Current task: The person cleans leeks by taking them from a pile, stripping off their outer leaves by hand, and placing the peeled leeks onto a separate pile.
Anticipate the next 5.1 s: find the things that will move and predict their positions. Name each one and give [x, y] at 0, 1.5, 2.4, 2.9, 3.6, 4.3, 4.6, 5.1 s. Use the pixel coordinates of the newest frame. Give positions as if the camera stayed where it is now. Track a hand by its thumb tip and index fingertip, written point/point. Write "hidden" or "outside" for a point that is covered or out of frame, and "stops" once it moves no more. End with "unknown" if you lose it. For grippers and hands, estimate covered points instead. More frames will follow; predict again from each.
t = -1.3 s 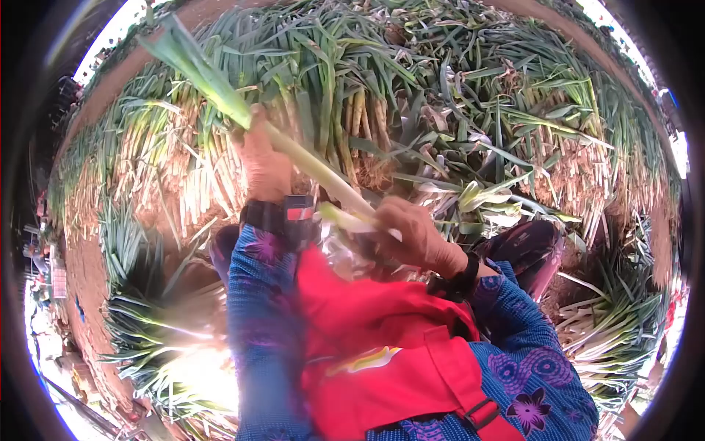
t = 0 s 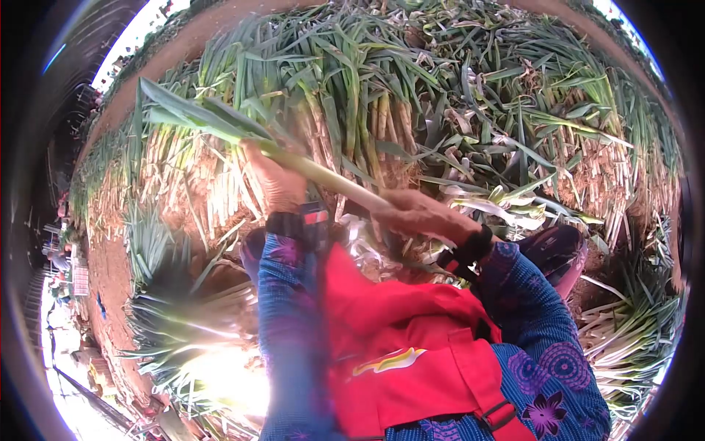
leek with trimmed green top: [281, 157] outside hidden hidden hidden hidden hidden hidden
thick leek with long green leaves: hidden hidden hidden hidden [323, 117] [354, 108] [380, 98] [553, 102]
left hand: [243, 138]/[272, 134] [570, 197]/[574, 183] [315, 116]/[315, 107] [282, 127]/[286, 122] [287, 124]/[291, 122] [307, 123]/[312, 119] [306, 123]/[310, 121] [345, 136]/[348, 139]
right hand: [379, 216]/[378, 212] [586, 423]/[589, 423] [618, 229]/[611, 218] [400, 177]/[396, 180] [383, 188]/[382, 184] [403, 139]/[400, 149] [469, 130]/[477, 146] [616, 152]/[616, 167]

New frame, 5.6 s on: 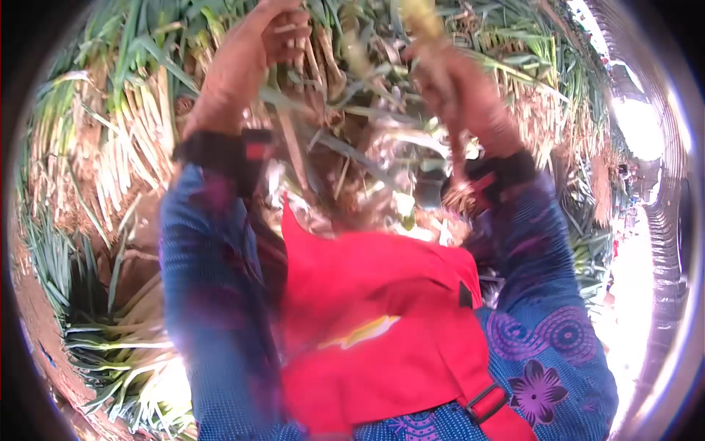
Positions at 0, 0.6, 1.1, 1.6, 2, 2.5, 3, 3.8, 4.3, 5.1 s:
thick leek with long green leaves: [424, 28] [214, 13] [203, 29] [152, 93] [198, 34] outside outside outside outside outside
left hand: outside/[298, 4] [200, 14]/[215, 8] [171, 24]/[193, 16] [60, 114]/[78, 92] [153, 29]/[175, 19] outside [341, 7]/[342, 0] [353, 6]/outside outside/[391, 3] [384, 9]/[371, 11]
right hand: [444, 50]/[415, 56] [302, 76]/[290, 86] [301, 28]/[299, 34] [466, 103]/[468, 105] [409, 85]/[404, 81] [392, 112]/[377, 110] [399, 98]/[403, 95] [412, 100]/[413, 94] [427, 95]/[408, 110] [468, 97]/[438, 124]

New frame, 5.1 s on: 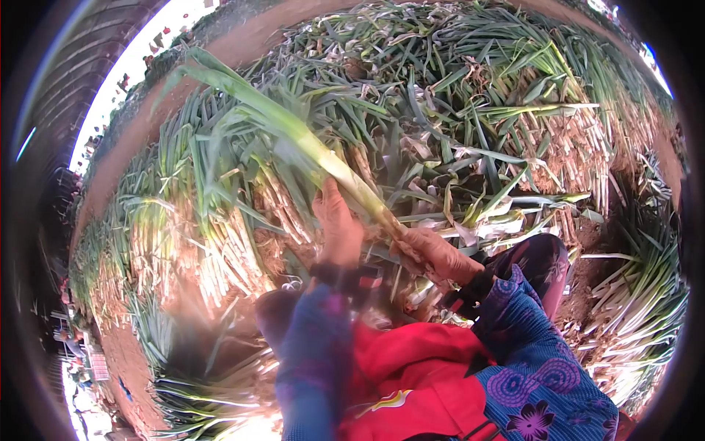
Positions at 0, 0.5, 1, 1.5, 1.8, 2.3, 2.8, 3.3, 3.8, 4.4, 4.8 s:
thick leek with long green leaves: [319, 154] [350, 163] [354, 160] [348, 149] [314, 171] [277, 200] [248, 206] [263, 205] [263, 214] [266, 210] [268, 209]
left hand: [330, 175]/[332, 172] [386, 197]/[395, 193] [407, 256]/[411, 242] [337, 199]/[357, 193] [302, 166]/[329, 160] [245, 182]/[268, 174] [229, 196]/[240, 189] [254, 193]/[261, 189] [253, 195]/[260, 194] [258, 194]/[261, 192] [262, 193]/[263, 191]
right hand: [408, 228]/[397, 256] [420, 234]/[412, 277] [415, 229]/[394, 247] [408, 222]/[383, 246] [394, 219]/[366, 246] [404, 191]/[392, 198] [445, 209]/[448, 207] [320, 250]/[324, 234] [314, 255]/[319, 246] stops

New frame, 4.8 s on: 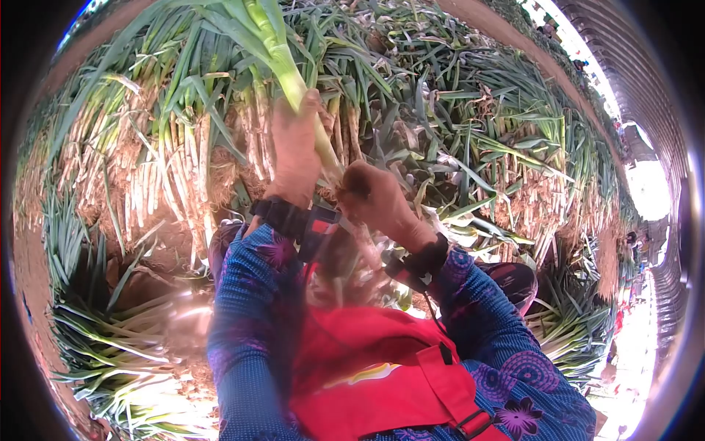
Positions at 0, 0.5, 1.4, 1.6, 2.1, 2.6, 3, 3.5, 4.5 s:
thick leek with long green leaves: [308, 116] [274, 123] [256, 135] [253, 135] [259, 141] [250, 143] [246, 151] [262, 149] [255, 156]
left hand: [314, 93]/[306, 94] [251, 84]/[249, 88] [213, 90]/[238, 91] [212, 90]/[241, 90] [218, 92]/[249, 93] [205, 95]/[235, 91] [193, 100]/[224, 96] [226, 95]/[254, 97] [206, 98]/[229, 102]
right hand: [344, 197]/[351, 188] [413, 172]/[408, 166] [360, 209]/[353, 202] [350, 217]/[342, 212] [349, 223]/[344, 219] [391, 200]/[378, 203] [475, 187]/[473, 193] [351, 238]/[336, 206] [374, 253]/[366, 243]

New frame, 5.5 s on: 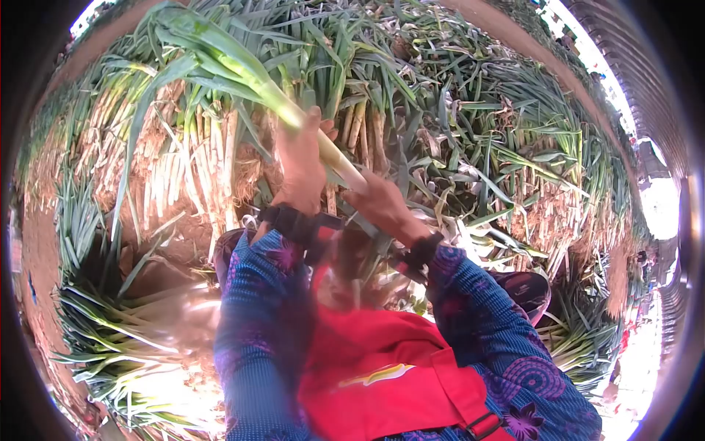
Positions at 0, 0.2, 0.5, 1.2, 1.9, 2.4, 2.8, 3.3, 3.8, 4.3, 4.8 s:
thick leek with long green leaves: [300, 121] [309, 131] [340, 102] [382, 127] [605, 385] outside outside hidden hidden hidden hidden
left hand: [315, 113]/[303, 109] [321, 113]/[315, 115] [387, 164]/[385, 167] [405, 160]/[388, 151] [375, 200]/[373, 198] [417, 238]/[412, 236] [412, 235]/[407, 234] [353, 151]/[351, 152] [265, 110]/[270, 107] [258, 106]/[263, 105] [262, 110]/[267, 109]
right hand: [351, 198]/[359, 184] [370, 236]/[371, 225] [382, 227]/[378, 226] [400, 207]/[396, 200] [595, 368]/[587, 363] outside outside [554, 332]/[551, 326] [405, 174]/[398, 176] [335, 201]/[336, 203] [299, 200]/[301, 199]

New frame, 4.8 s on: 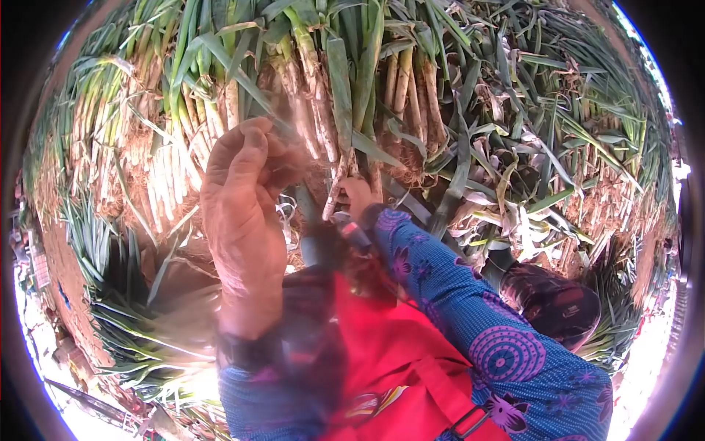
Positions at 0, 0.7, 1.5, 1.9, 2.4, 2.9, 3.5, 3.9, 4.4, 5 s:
leek with muddy stalk and floppy leaves: hidden [467, 123] [570, 240] [534, 209] [557, 228] [552, 225] [538, 201] [535, 200] [516, 193] [426, 192]
left hand: [248, 138]/[261, 124] [262, 134]/[272, 123] [550, 242]/[532, 217] [541, 196]/[514, 145] [457, 113]/[431, 100] [532, 168]/[522, 169] [563, 203]/[544, 167] [558, 196]/[542, 159] [505, 159]/[489, 131] [435, 183]/[405, 136]
right hand: [336, 188]/[338, 185] [497, 191]/[484, 185] [544, 339]/[538, 323] [524, 321]/[549, 298] [541, 337]/[541, 302] [533, 352]/[537, 316] [548, 245]/[545, 207] [554, 234]/[559, 219] [554, 262]/[573, 260] [551, 242]/[555, 240]

